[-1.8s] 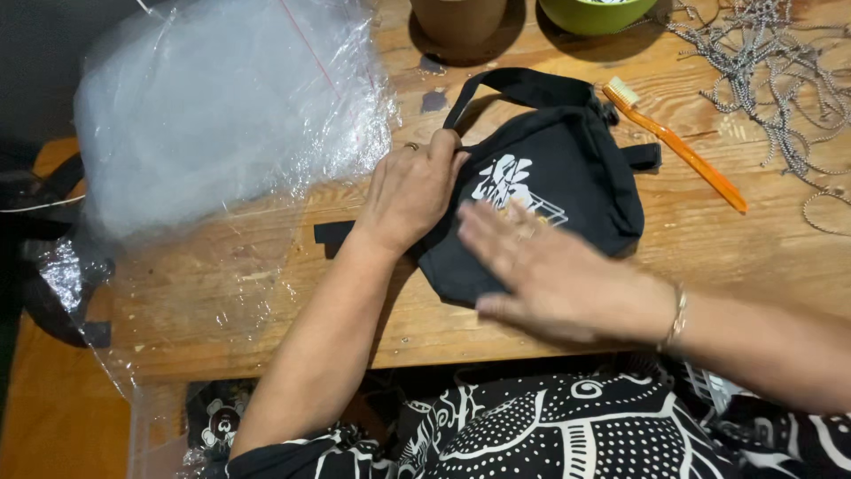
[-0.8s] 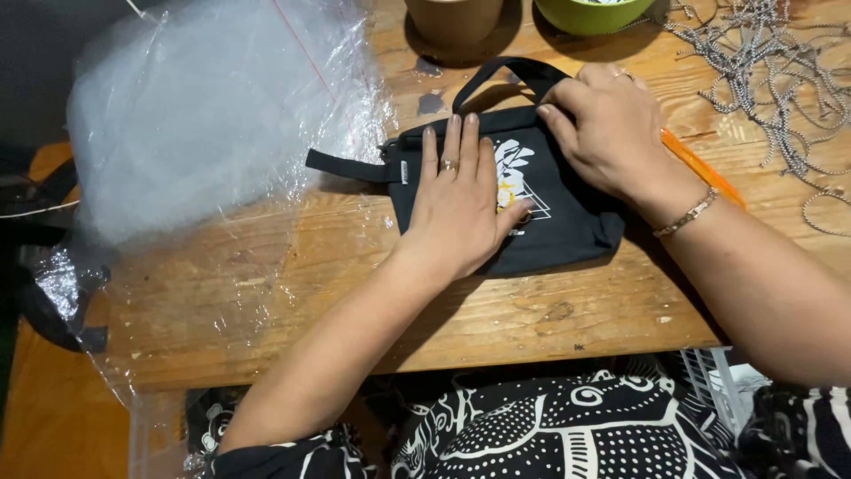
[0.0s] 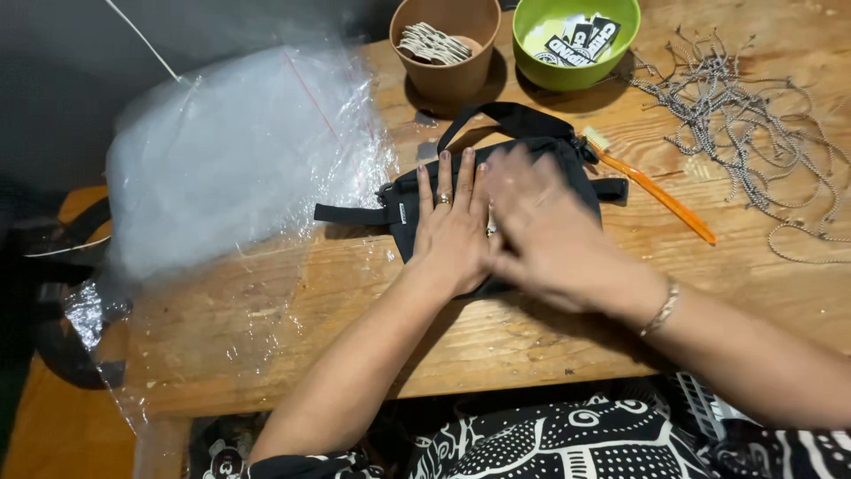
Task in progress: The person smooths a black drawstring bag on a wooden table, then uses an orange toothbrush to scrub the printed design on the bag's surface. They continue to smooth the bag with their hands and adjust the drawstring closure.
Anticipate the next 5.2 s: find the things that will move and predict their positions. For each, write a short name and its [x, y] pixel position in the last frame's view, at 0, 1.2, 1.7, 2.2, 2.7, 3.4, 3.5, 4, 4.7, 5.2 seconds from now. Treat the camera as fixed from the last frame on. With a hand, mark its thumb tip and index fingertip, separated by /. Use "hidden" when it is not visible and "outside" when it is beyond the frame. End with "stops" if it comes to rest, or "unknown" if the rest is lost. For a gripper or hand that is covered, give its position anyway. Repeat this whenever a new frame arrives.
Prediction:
black bag with printed design and strap: [492, 217] [498, 217] [506, 223] stops
left hand: [500, 228]/[487, 164] [517, 224]/[485, 171] [521, 239]/[489, 177] [521, 246]/[481, 171] [521, 244]/[491, 168] [521, 269]/[485, 157] [522, 262]/[490, 158] [529, 273]/[501, 172] [550, 247]/[511, 181] [571, 241]/[531, 180]
right hand: [478, 255]/[479, 173] [501, 225]/[527, 154] [499, 208]/[530, 138] [493, 219]/[524, 147] [511, 215]/[542, 152] [466, 280]/[488, 216] [492, 245]/[515, 180] [492, 243]/[515, 174] [508, 238]/[521, 170] [513, 241]/[519, 171]

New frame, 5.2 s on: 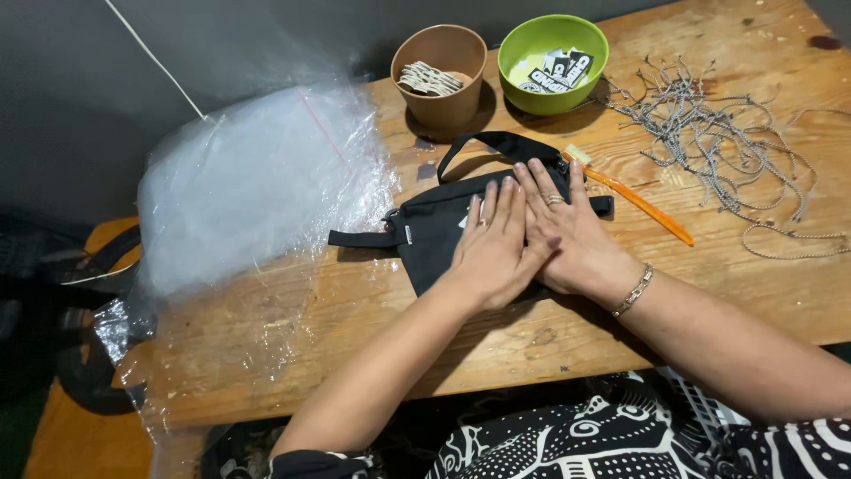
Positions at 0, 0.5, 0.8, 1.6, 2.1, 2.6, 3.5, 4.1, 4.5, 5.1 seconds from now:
black bag with printed design and strap: [499, 238] [500, 235] [497, 236] [504, 241] [508, 247] [508, 247] [503, 246] [507, 253] [506, 256] [511, 262]
left hand: [559, 244]/[521, 192] [525, 232]/[464, 189] [524, 232]/[474, 186] [496, 202]/[477, 190] [506, 209]/[488, 199] [507, 213]/[485, 203] [500, 209]/[478, 202] [505, 216]/[481, 207] [507, 217]/[487, 211] [522, 223]/[494, 220]
right hand: [509, 251]/[511, 186] [512, 242]/[513, 183] [508, 244]/[512, 182] [520, 178]/[520, 150] [515, 165]/[516, 152] [514, 154]/[512, 146] [600, 58]/[582, 72] [558, 172]/[557, 152] [553, 169]/[552, 154] [533, 192]/[542, 162]

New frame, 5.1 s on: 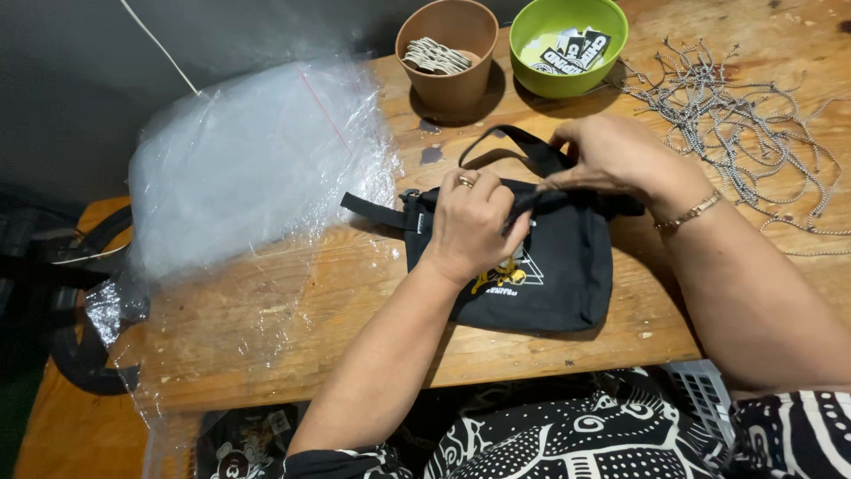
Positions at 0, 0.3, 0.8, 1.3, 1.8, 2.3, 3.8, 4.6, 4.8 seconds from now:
black bag with printed design and strap: [516, 253] [519, 255] [521, 248] [513, 246] [502, 241] [504, 242] [504, 238] [507, 249] [507, 248]
left hand: [530, 213]/[500, 208] [532, 225]/[504, 217] [528, 217]/[508, 205] [504, 194]/[489, 182] [479, 178]/[472, 167] [487, 186]/[477, 173] [483, 171]/[476, 173] [499, 201]/[483, 191] [495, 191]/[482, 191]
right hand: [542, 180]/[551, 148] [549, 193]/[547, 169] [537, 158]/[538, 141] [534, 202]/[533, 171] [514, 176]/[541, 176] [520, 184]/[540, 175] [509, 185]/[510, 166] [495, 181]/[482, 180] [496, 180]/[489, 184]

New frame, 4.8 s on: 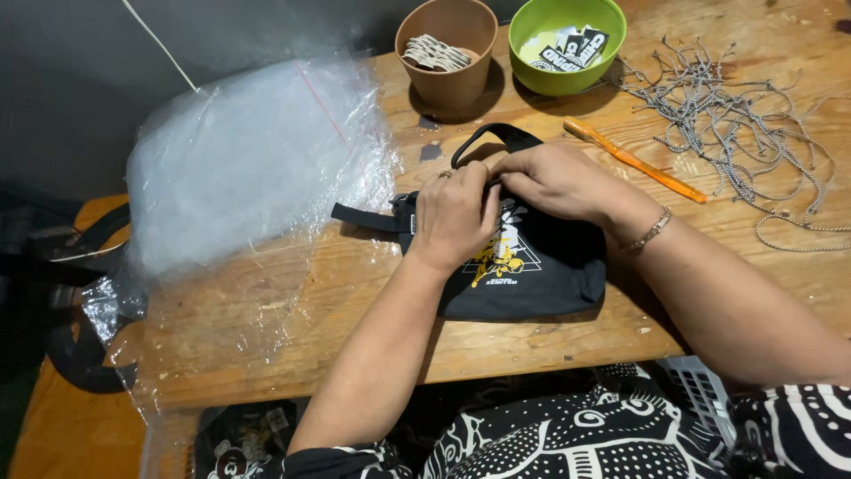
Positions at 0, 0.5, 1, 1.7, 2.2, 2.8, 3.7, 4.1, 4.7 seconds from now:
left hand: [495, 188]/[482, 187] [501, 180]/[483, 180] [497, 175]/[483, 175] [479, 178]/[465, 178] [472, 181]/[469, 173] [471, 180]/[462, 171] [434, 184]/[438, 191] [437, 188]/[437, 191] [454, 211]/[442, 192]
right hand: [496, 177]/[489, 181] [510, 210]/[516, 196] [506, 187]/[503, 172] [475, 178]/[495, 129] [513, 250]/[538, 181] [530, 214]/[553, 209] [483, 178]/[487, 176] stops

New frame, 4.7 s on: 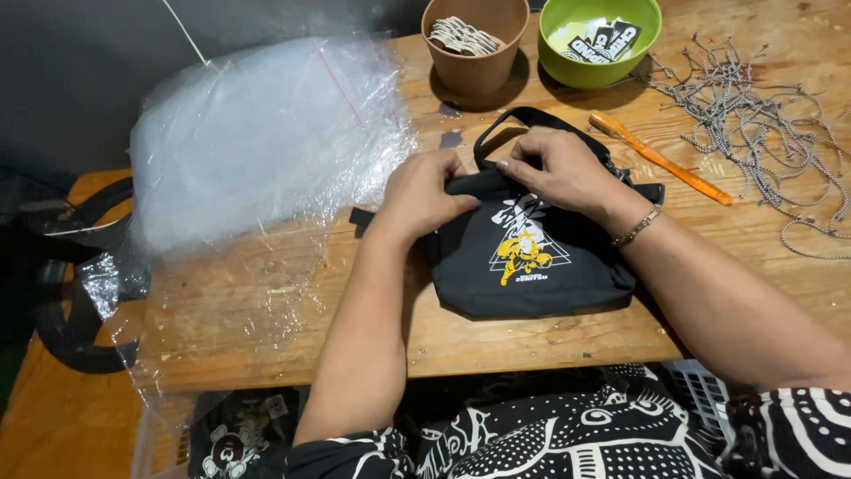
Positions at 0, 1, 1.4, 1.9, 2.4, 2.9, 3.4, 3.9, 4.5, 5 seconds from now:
black bag with printed design and strap: [527, 239] [526, 233] [525, 231] [524, 231] [533, 235] [542, 247] [546, 246] [547, 245] [551, 248] [541, 248]
left hand: [474, 202]/[462, 182] [474, 199]/[477, 193] [469, 194]/[475, 195] [461, 191]/[474, 191] [486, 196]/[478, 167] [497, 213]/[480, 199] [492, 214]/[491, 201] [505, 210]/[511, 197] [510, 212]/[515, 198] [517, 194]/[493, 178]
right hand: [503, 165]/[512, 168] [495, 181]/[501, 163] [496, 160]/[498, 143] [508, 164]/[467, 144] [566, 80]/[560, 70] [648, 18]/[629, 16] [594, 75]/[599, 21] [515, 177]/[515, 186] [529, 193]/[527, 199] [521, 144]/[520, 147]

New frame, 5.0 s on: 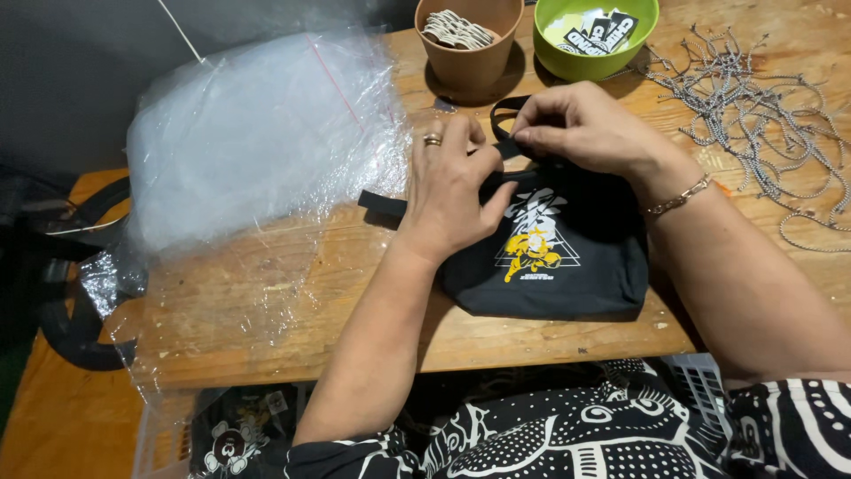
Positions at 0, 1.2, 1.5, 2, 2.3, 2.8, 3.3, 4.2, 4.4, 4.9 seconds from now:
black bag with printed design and strap: [537, 242] [541, 251] [549, 241] [534, 261] [528, 259] [541, 242] [537, 249] [526, 258] [524, 261] [532, 255]
left hand: [513, 187]/[488, 172] [497, 178]/[482, 178] [489, 150]/[476, 186] [488, 178]/[471, 186] [494, 202]/[475, 182] [502, 193]/[487, 172] [500, 195]/[488, 186] [519, 220]/[486, 207] [525, 229]/[497, 202] [527, 220]/[506, 221]
right hand: [517, 138]/[516, 141] [530, 185]/[530, 170] [526, 177]/[527, 163] [528, 213]/[534, 201] [523, 193]/[534, 198] [529, 182]/[525, 168] [543, 216]/[538, 192] [544, 206]/[534, 185] [527, 217]/[525, 196] [554, 147]/[576, 108]

